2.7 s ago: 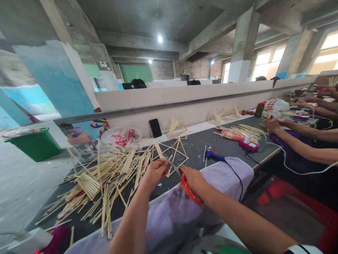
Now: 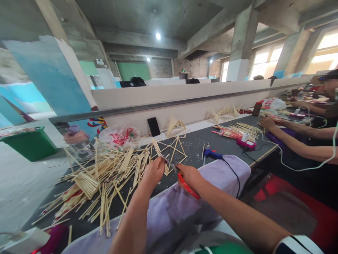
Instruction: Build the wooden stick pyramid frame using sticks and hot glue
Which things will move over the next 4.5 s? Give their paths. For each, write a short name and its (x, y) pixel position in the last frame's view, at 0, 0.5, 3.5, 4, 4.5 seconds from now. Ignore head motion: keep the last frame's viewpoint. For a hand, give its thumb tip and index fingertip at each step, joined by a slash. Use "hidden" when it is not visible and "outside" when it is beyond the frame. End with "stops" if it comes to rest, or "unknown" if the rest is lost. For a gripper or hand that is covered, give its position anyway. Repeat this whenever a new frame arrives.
left hand: (164, 161)/(167, 166) (163, 162)/(164, 165) (163, 162)/(163, 164) (161, 161)/(163, 162) (159, 158)/(162, 160)

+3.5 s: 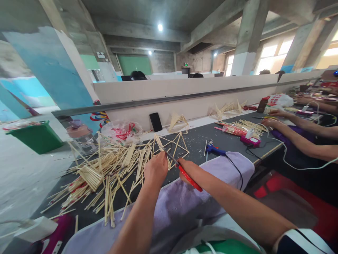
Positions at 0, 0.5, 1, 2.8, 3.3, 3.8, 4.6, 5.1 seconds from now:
red and yellow handled scissors: (180, 167) (180, 166) (181, 164) hidden (141, 169) stops
blue hot glue gun: (214, 150) (214, 150) (214, 150) (214, 150) (214, 150) (214, 150) (209, 148) (207, 135)
left hand: (165, 157)/(165, 159) (164, 156)/(166, 157) (162, 153)/(164, 155) (152, 163)/(154, 158) (154, 157)/(157, 153) (162, 137)/(164, 136) (170, 140)/(172, 139) (163, 136)/(164, 134)

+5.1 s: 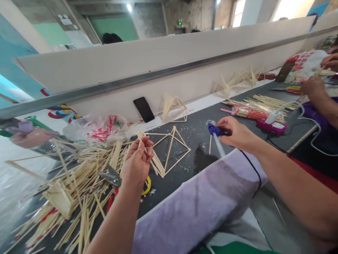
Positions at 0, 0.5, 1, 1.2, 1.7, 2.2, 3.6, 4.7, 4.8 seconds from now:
thin wooden stick: (144, 147) (113, 144) (128, 151) (132, 150) (136, 149) (150, 146) (143, 157) (149, 157) (146, 149)
blue hot glue gun: (214, 130) (151, 126) (177, 139) (181, 140) (181, 147) (185, 142) (189, 138) (188, 138) (186, 141)
left hand: (144, 143)/(147, 138) (109, 139)/(111, 139) (117, 138)/(122, 137) (121, 139)/(125, 137) (129, 141)/(130, 137) (146, 144)/(146, 144) (155, 155)/(157, 153) (159, 154)/(162, 153) (152, 148)/(154, 148)
right hand: (220, 138)/(217, 124) (159, 135)/(151, 127) (182, 148)/(180, 137) (183, 152)/(176, 150) (176, 161)/(175, 160) (176, 153)/(175, 153) (181, 147)/(184, 140) (181, 147)/(184, 140) (180, 150)/(182, 143)

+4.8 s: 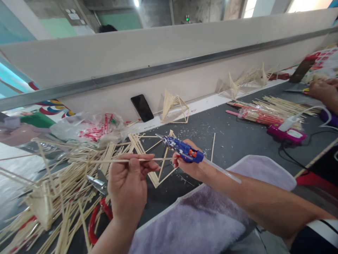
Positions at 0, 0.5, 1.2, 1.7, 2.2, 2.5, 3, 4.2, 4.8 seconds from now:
thin wooden stick: (132, 161) (147, 161) (124, 156) (123, 157) (123, 157) (123, 157) (122, 157) (142, 189) (139, 188)
blue hot glue gun: (184, 150) (183, 153) (176, 173) (176, 171) (177, 172) (177, 172) (177, 171) (182, 159) (191, 148)
left hand: (140, 160)/(142, 159) (145, 152)/(145, 155) (117, 147)/(120, 143) (117, 149)/(118, 142) (118, 149)/(119, 141) (117, 149)/(119, 142) (117, 150)/(119, 142) (149, 175)/(157, 174) (143, 175)/(152, 171)
right hand: (176, 160)/(179, 151) (173, 165)/(177, 156) (172, 183)/(176, 182) (171, 181)/(180, 180) (172, 179)/(181, 180) (173, 179)/(182, 180) (175, 178)/(181, 180) (178, 167)/(184, 168) (183, 153)/(188, 156)

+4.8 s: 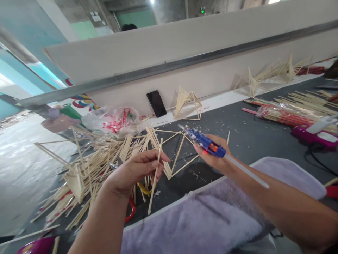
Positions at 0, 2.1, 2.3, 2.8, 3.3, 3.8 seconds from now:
thin wooden stick: (156, 176) (150, 165) (155, 157) (153, 151) (157, 151) (158, 152)
blue hot glue gun: (206, 143) (217, 160) stops
left hand: (159, 164)/(167, 162) (149, 156)/(158, 148) (153, 148)/(158, 141) (155, 146)/(156, 140) (158, 149)/(159, 140) (161, 148)/(160, 141)
right hand: (197, 147)/(202, 151) (209, 141)/(208, 125) (189, 150)/(187, 139) (175, 168)/(171, 157) (169, 172)/(166, 172) (168, 173)/(166, 172)

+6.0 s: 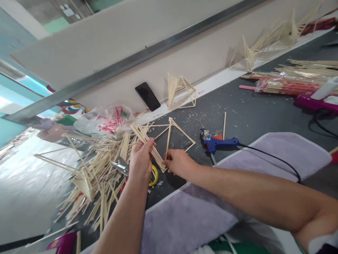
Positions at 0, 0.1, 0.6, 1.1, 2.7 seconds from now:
right hand: (163, 164)/(164, 163) (163, 163)/(164, 163) (167, 160)/(164, 162) (171, 156)/(172, 158) (171, 161)/(168, 161)

